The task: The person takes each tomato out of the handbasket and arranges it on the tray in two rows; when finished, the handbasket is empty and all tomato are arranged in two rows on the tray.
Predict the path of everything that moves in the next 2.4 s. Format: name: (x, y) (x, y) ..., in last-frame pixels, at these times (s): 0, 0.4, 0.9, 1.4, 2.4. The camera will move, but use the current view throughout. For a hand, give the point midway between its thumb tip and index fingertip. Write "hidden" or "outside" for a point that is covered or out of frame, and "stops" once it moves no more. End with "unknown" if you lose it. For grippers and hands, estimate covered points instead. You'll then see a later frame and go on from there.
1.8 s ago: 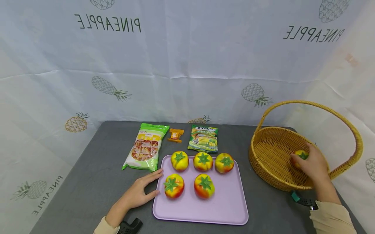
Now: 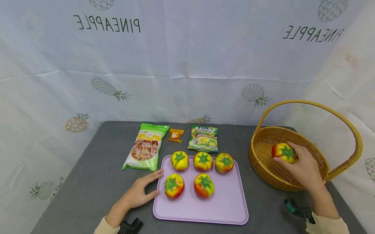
red and yellow tomato: (283, 154) (268, 158) (241, 178) (227, 188) hidden
right hand: (284, 152) (268, 158) (239, 178) (223, 188) unknown

